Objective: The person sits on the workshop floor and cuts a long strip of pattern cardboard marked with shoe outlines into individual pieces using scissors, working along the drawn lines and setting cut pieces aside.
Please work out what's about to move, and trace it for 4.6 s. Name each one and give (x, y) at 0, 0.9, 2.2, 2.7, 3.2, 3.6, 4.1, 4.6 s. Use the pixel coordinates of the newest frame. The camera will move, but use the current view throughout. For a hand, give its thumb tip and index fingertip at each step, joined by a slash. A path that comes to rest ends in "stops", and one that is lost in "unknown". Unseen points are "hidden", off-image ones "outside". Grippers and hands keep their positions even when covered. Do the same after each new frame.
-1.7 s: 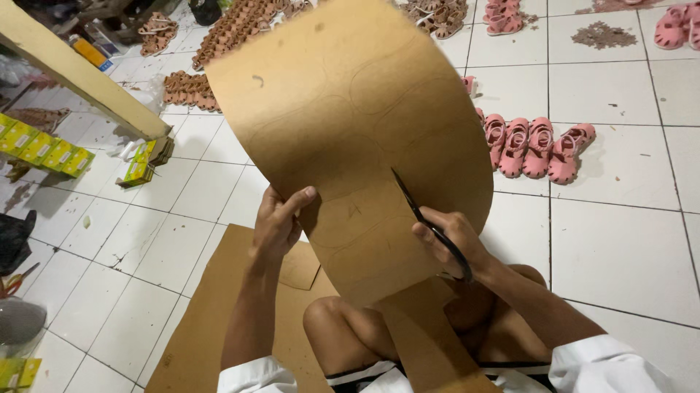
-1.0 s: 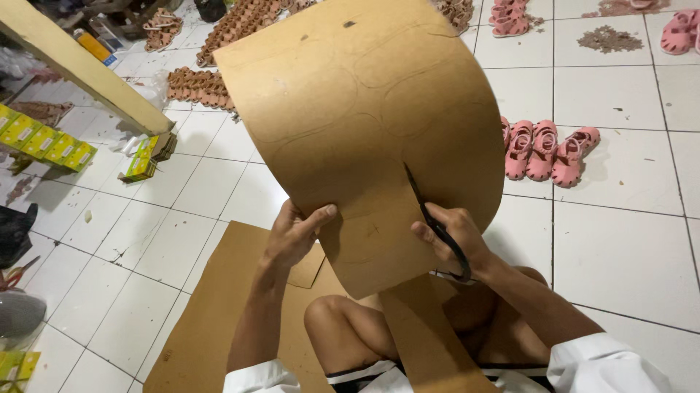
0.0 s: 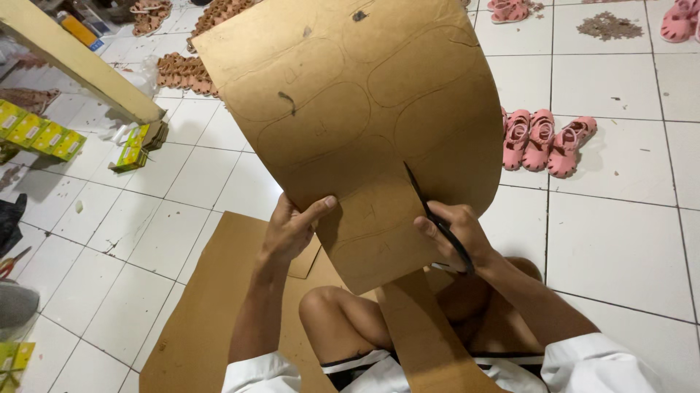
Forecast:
black scissors: (434, 217) (442, 219) (435, 218) (440, 214) (447, 210) (447, 206) (444, 207) (449, 211)
long brown marked cardboard strip: (350, 147) (375, 159) (356, 144) (365, 143) (380, 151) (380, 154) (379, 164) (384, 179)
left hand: (330, 200)/(331, 183) (327, 193)/(328, 167) (325, 198)/(328, 186) (341, 209)/(346, 198) (355, 216)/(362, 202) (333, 177)/(334, 152) (338, 193)/(338, 180) (349, 204)/(351, 190)
right hand: (416, 223)/(436, 231) (428, 229)/(428, 226) (420, 221)/(443, 232) (424, 216)/(444, 226) (430, 210)/(438, 219) (432, 214)/(429, 212) (427, 212)/(444, 225) (434, 212)/(446, 228)

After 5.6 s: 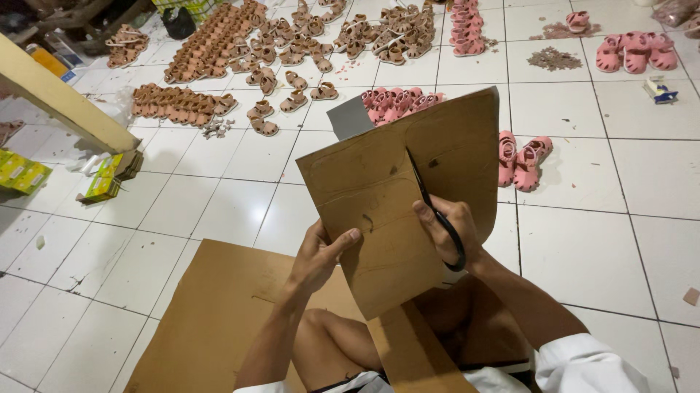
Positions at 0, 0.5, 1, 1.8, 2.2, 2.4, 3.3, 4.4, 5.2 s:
black scissors: (433, 207) (439, 195) (466, 178) (458, 275) (455, 288) (465, 261) (437, 294) hidden (544, 348)
long brown marked cardboard strip: (372, 218) (381, 221) (348, 215) (241, 255) (251, 254) (257, 249) (273, 252) (517, 231) (558, 242)
curled gray-backed cardboard strip: hidden (476, 163) (451, 184) (464, 258) (456, 259) (445, 257) (463, 235) stops
left hand: (354, 232)/(358, 219) (365, 237)/(369, 226) (329, 221)/(328, 210) (103, 264)/(84, 259) (93, 262)/(93, 257) (105, 255)/(111, 249) (128, 260)/(138, 253) (340, 238)/(332, 232) (433, 300)/(434, 291)
right hand: (417, 203)/(427, 222) (426, 188)/(438, 212) (453, 186)/(450, 190) (444, 282)/(463, 275) (449, 296)/(457, 280) (460, 268)/(467, 249) (428, 304)/(435, 295) outside (527, 335)/(535, 337)

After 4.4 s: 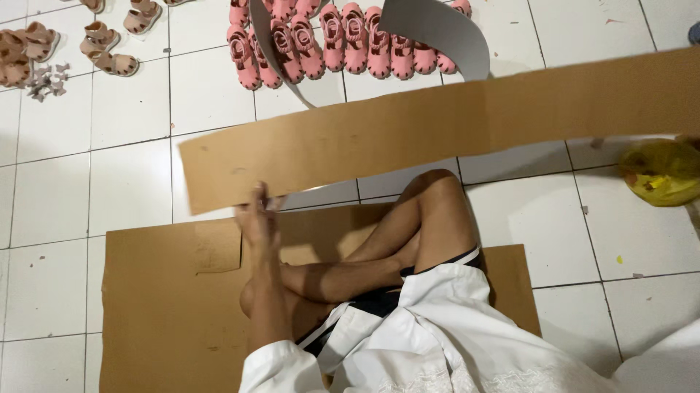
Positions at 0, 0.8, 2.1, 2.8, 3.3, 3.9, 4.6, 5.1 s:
black scissors: hidden (485, 224) (430, 269) (403, 248) (402, 250) (402, 250) (392, 235) (391, 233)
long brown marked cardboard strip: (448, 120) (490, 121) (487, 161) (480, 168) (478, 169) (474, 169) (468, 170) (467, 170)
left hand: (259, 183)/(249, 178) (379, 216)/(378, 207) (375, 212)/(376, 206) (367, 220)/(367, 212) (366, 225)/(366, 218) (365, 226)/(362, 220) (361, 225)/(360, 218) (356, 228)/(358, 223)
right hand: (628, 107)/(652, 88) (469, 218)/(477, 216) (421, 266)/(428, 288) (394, 248)/(392, 245) (391, 249)/(394, 261) (391, 249)/(398, 264) (385, 231)/(389, 250) (381, 231)/(391, 251)

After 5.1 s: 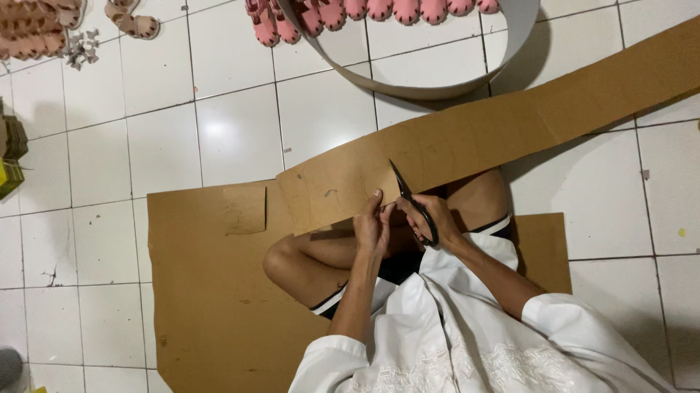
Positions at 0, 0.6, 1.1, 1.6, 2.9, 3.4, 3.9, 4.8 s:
black scissors: (411, 201) (404, 192) (397, 173) (455, 209) (508, 201) (446, 232) (436, 227) (439, 224)
long brown marked cardboard strip: (503, 129) (494, 130) (500, 128) (584, 97) (512, 137) (511, 139) (516, 140) (503, 141)
small rectangular cardboard piece: hidden hidden (322, 194) (316, 163) (329, 171) stops
left hand: (375, 194)/(378, 189) (373, 196)/(375, 192) (373, 199)/(374, 191) (385, 177)/(383, 172) (419, 194)/(419, 184) (396, 195)/(396, 184) (396, 198)/(398, 189) (396, 197)/(400, 192)
right hand: (400, 199)/(411, 220) (392, 190)/(403, 208) (382, 172)/(396, 194) (442, 210)/(443, 211) (484, 200)/(503, 190) (436, 227)/(437, 245) (424, 226)/(426, 225) (432, 219)/(426, 219)

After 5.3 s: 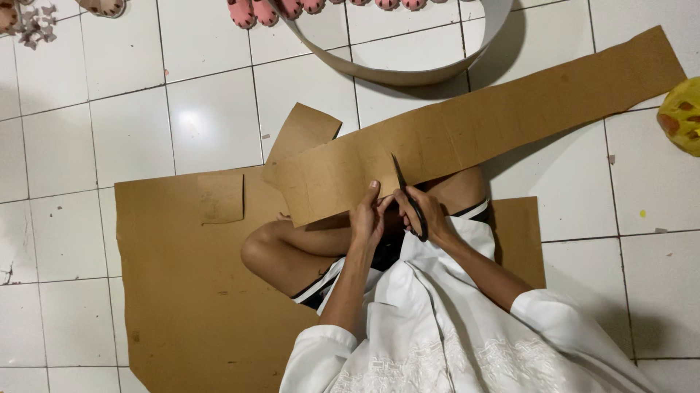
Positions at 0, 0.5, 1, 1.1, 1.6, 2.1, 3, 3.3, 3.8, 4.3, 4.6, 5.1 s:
black scissors: (407, 196) (405, 186) (401, 177) (400, 175) (409, 151) (470, 210) (453, 178) (463, 182) (455, 206) (404, 208) (399, 207) (424, 203)
long brown marked cardboard strip: (479, 124) (475, 123) (475, 123) (476, 122) (528, 104) (525, 109) (445, 140) (423, 144) (399, 145) (396, 144) (393, 144) (394, 152)
small rectangular cardboard piece: hidden hidden hidden (330, 175) (317, 173) (276, 159) stops
left hand: (374, 184)/(377, 179) (372, 183)/(378, 180) (371, 185)/(376, 180) (370, 184)/(376, 179) (354, 182)/(357, 176) (417, 159)/(416, 154) (389, 191)/(389, 177) (389, 177)/(390, 169) (360, 187)/(362, 179) (360, 186)/(363, 180) (361, 185)/(362, 181) (351, 196)/(353, 187)
right hand: (396, 192)/(402, 209) (395, 182)/(403, 199) (389, 174)/(397, 189) (387, 174)/(396, 189) (397, 151)/(401, 166) (462, 207)/(458, 211) (444, 183)/(462, 154) (445, 190)/(470, 162) (439, 211)/(447, 205) (403, 224)/(409, 197) (400, 226)/(404, 199) (418, 219)/(428, 194)

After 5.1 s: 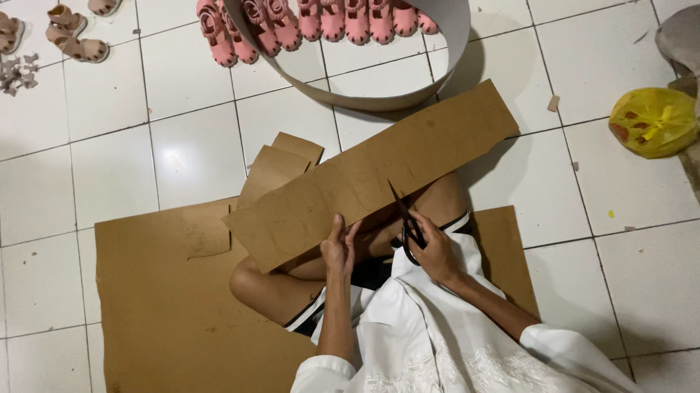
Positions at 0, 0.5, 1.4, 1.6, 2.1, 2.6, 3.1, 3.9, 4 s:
black scissors: (407, 221) (431, 202) (427, 227) (421, 226) (407, 243) (420, 249) (399, 229) stops
long brown marked cardboard strip: (374, 174) (379, 172) (367, 169) (367, 168) (384, 164) (408, 153) (409, 154) (411, 159) (411, 159)
left hand: (337, 219)/(338, 211) (334, 214)/(333, 207) (334, 210)/(337, 207) (334, 207)/(335, 205) (318, 217)/(326, 211) (359, 205)/(361, 195) (358, 209)/(360, 200) (360, 215)/(364, 208) (360, 217)/(363, 209)
right hand: (403, 237)/(410, 211) (428, 218)/(437, 195) (414, 233)/(419, 229) (407, 233)/(412, 228) (397, 249)/(404, 247) (412, 248)/(406, 250) (389, 229)/(385, 226) (384, 228)/(390, 244) (383, 228)/(390, 244)

